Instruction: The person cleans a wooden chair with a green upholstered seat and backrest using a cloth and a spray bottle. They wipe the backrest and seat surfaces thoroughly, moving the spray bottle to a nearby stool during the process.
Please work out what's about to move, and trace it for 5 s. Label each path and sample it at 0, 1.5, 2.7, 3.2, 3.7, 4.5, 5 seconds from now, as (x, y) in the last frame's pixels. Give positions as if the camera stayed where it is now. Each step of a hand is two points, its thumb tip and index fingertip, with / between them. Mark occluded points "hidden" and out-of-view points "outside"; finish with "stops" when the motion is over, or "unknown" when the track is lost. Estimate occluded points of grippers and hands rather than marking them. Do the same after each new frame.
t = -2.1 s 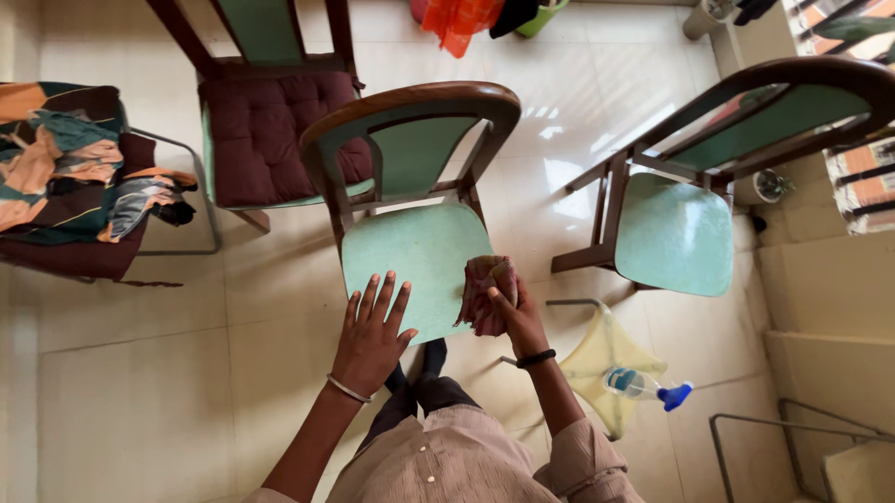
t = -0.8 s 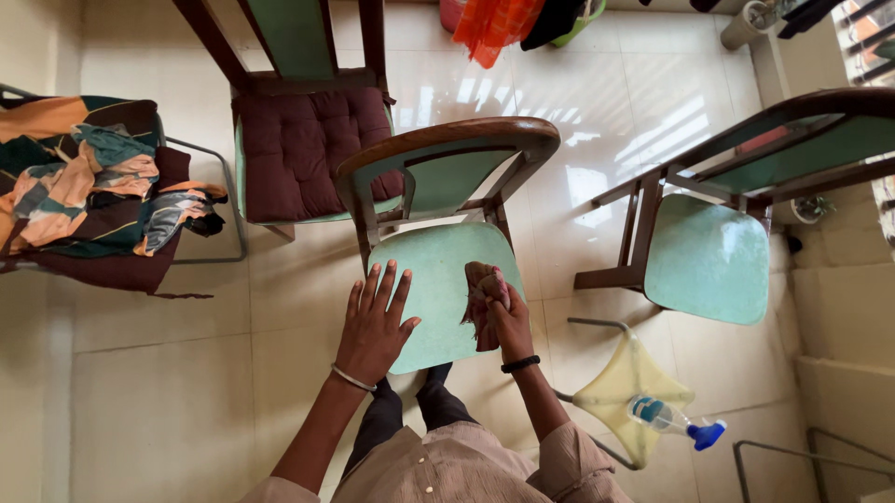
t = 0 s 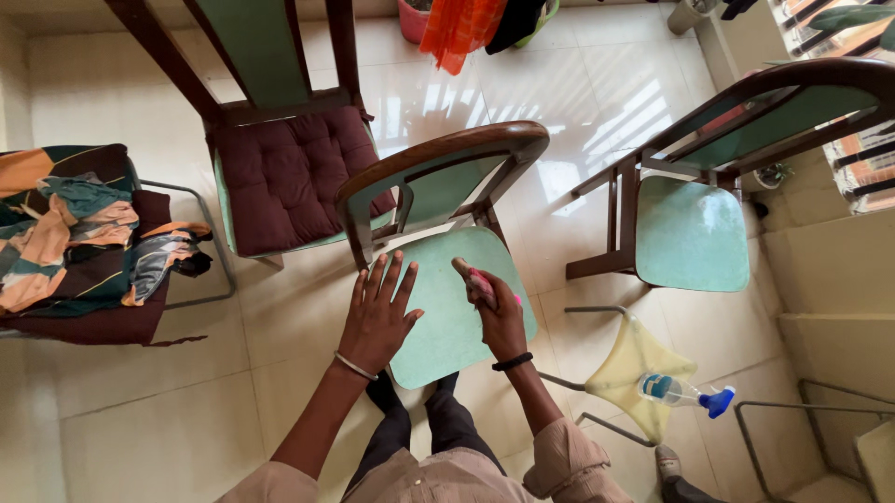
maroon checked cleaning cloth: (477, 284) (462, 153) (455, 173) (459, 172) (459, 170) (460, 175) (469, 170)
left hand: (421, 313)/(414, 263) (438, 192)/(433, 141) (416, 175)/(445, 148) (417, 177)/(449, 147) (413, 176)/(442, 152) (414, 173)/(445, 149) (414, 171)/(449, 147)
right hand: (478, 297)/(477, 274) (464, 178)/(468, 150) (452, 182)/(452, 159) (452, 181)/(465, 153) (448, 179)/(467, 152) (453, 185)/(458, 160) (464, 186)/(466, 161)

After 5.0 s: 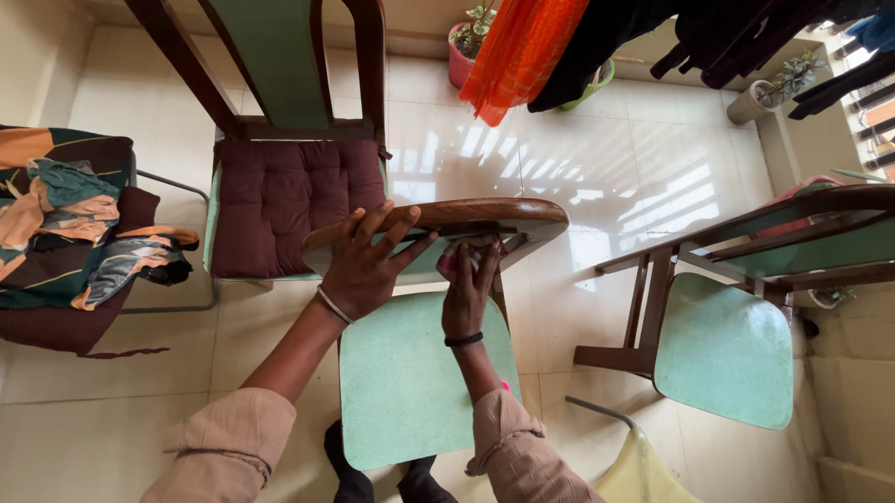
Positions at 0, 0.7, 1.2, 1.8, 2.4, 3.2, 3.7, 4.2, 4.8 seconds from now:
maroon checked cleaning cloth: (466, 254) (480, 253) (468, 261) (471, 261) (494, 248) (478, 239) (476, 235) (489, 235) (498, 237)
left hand: (391, 253)/(435, 236) (395, 250)/(438, 236) (398, 254)/(440, 239) (403, 259)/(441, 240) (407, 259)/(441, 240) (415, 267)/(439, 241) (411, 267)/(441, 240) stops
right hand: (458, 270)/(464, 244) (463, 268)/(475, 243) (453, 273)/(462, 248) (454, 275)/(455, 250) (492, 275)/(503, 254) (420, 259)/(464, 238) (435, 256)/(459, 234) (447, 254)/(479, 234) (458, 254)/(492, 234)

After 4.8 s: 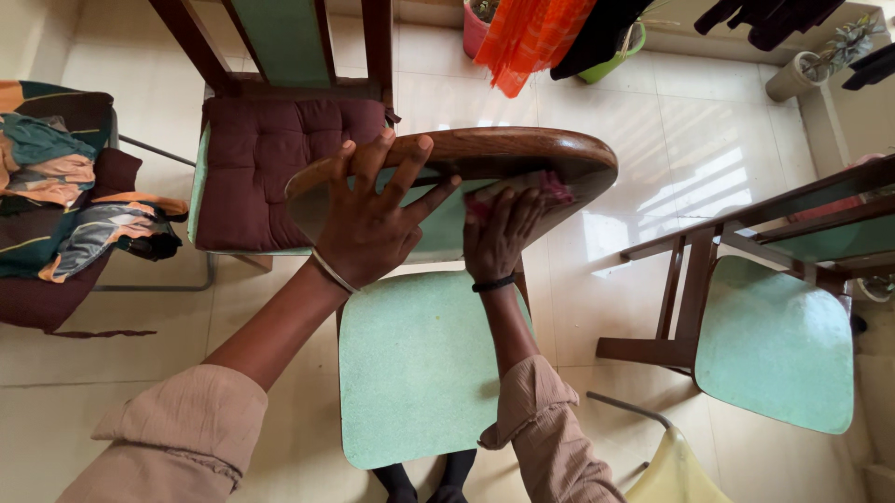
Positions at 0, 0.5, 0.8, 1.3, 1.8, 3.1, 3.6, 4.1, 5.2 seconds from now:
maroon checked cleaning cloth: (517, 194) (482, 203) (495, 194) (486, 197) (458, 205) (453, 208) (466, 212) (458, 218) (484, 203)
left hand: (414, 212)/(457, 179) (414, 204)/(455, 180) (413, 200)/(449, 177) (410, 204)/(446, 181) (411, 205)/(444, 181) (414, 213)/(452, 185) (418, 216)/(454, 196) stops
right hand: (470, 215)/(511, 190) (445, 229)/(461, 196) (452, 217)/(486, 189) (449, 224)/(473, 194) (422, 239)/(424, 210) (431, 242)/(406, 222) (442, 242)/(433, 220) (447, 246)/(427, 231) (462, 241)/(452, 216)

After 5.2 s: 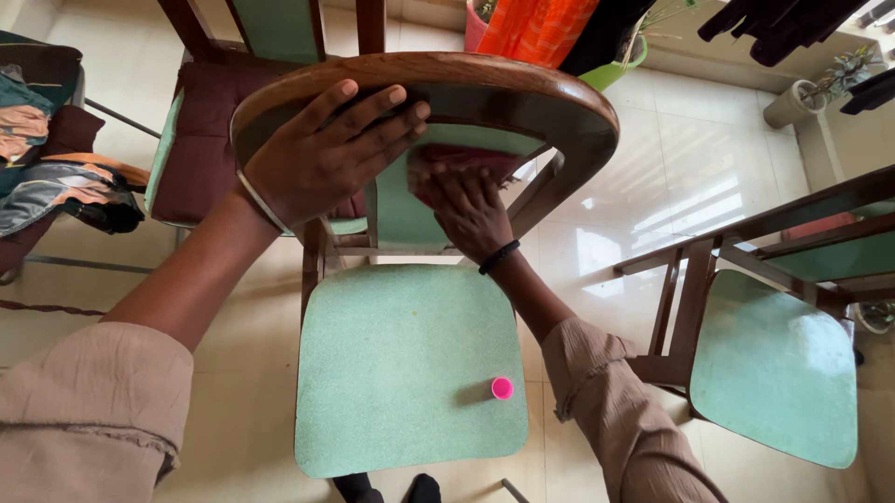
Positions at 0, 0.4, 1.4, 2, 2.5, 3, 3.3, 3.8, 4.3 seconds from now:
maroon checked cleaning cloth: (464, 170) (506, 151) (472, 156) (468, 166) (462, 174) (444, 183) (403, 185) (443, 178) (432, 187)
left hand: (384, 152)/(424, 122) (392, 152)/(429, 117) (386, 162)/(429, 132) (387, 150)/(436, 132) (385, 154)/(439, 141) (377, 148)/(431, 132) (383, 156)/(429, 134) (372, 177)/(414, 151) (365, 193)/(391, 160)
right hand: (439, 215)/(427, 180) (466, 194)/(476, 154) (432, 192)/(443, 154) (434, 205)/(441, 166) (425, 207)/(437, 171) (421, 219)/(412, 186) (385, 217)/(359, 192) (422, 211)/(403, 184) (434, 219)/(399, 204)

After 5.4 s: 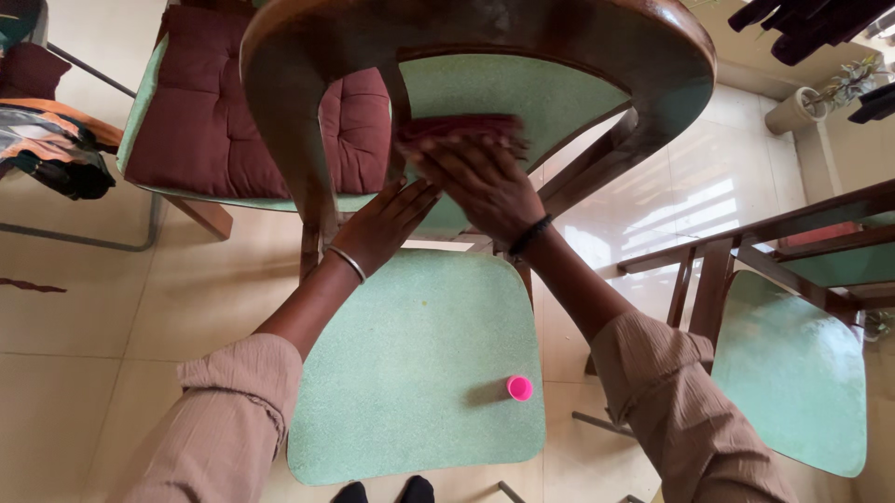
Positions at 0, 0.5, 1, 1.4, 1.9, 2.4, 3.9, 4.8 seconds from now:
maroon checked cleaning cloth: (461, 144) (449, 109) (489, 88) (513, 115) (498, 132) (496, 117) (494, 153) (467, 108)
left hand: (401, 223)/(436, 194) (408, 224)/(433, 194) (409, 221)/(437, 191) (404, 219)/(437, 193) (399, 219)/(436, 194) (400, 220)/(436, 190) (422, 371)/(405, 327) (422, 370)/(406, 327)
right hand: (468, 180)/(423, 160) (426, 161)/(406, 125) (441, 149)/(452, 89) (470, 164)/(484, 109) (453, 179)/(458, 128) (463, 168)/(452, 127) (468, 198)/(453, 163) (442, 157)/(414, 122)

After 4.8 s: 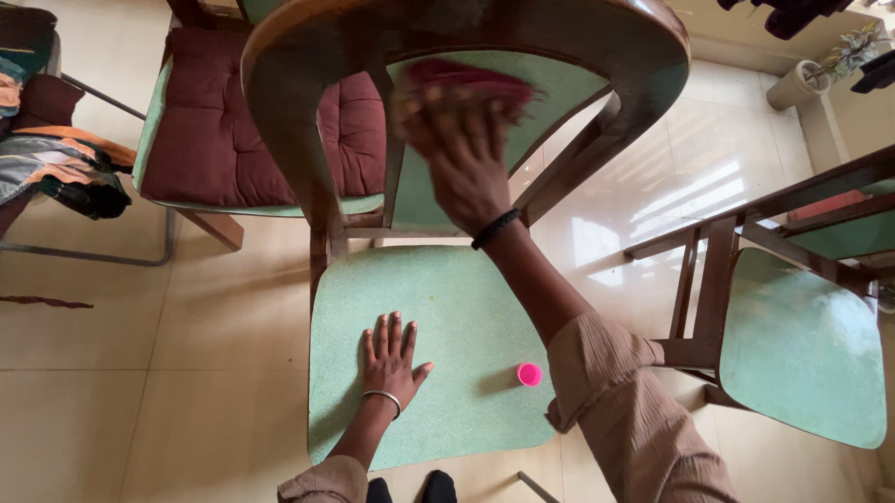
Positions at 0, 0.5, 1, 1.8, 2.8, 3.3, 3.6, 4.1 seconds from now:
maroon checked cleaning cloth: (461, 98) (506, 99) (502, 100) (520, 98) (553, 100) (545, 105) (493, 96) (550, 82)
right hand: (439, 148)/(410, 114) (477, 136)/(469, 95) (473, 146)/(457, 111) (505, 150)/(483, 97) (493, 135)/(536, 88) (497, 136)/(529, 91) (429, 141)/(465, 89) (502, 114)/(542, 64)

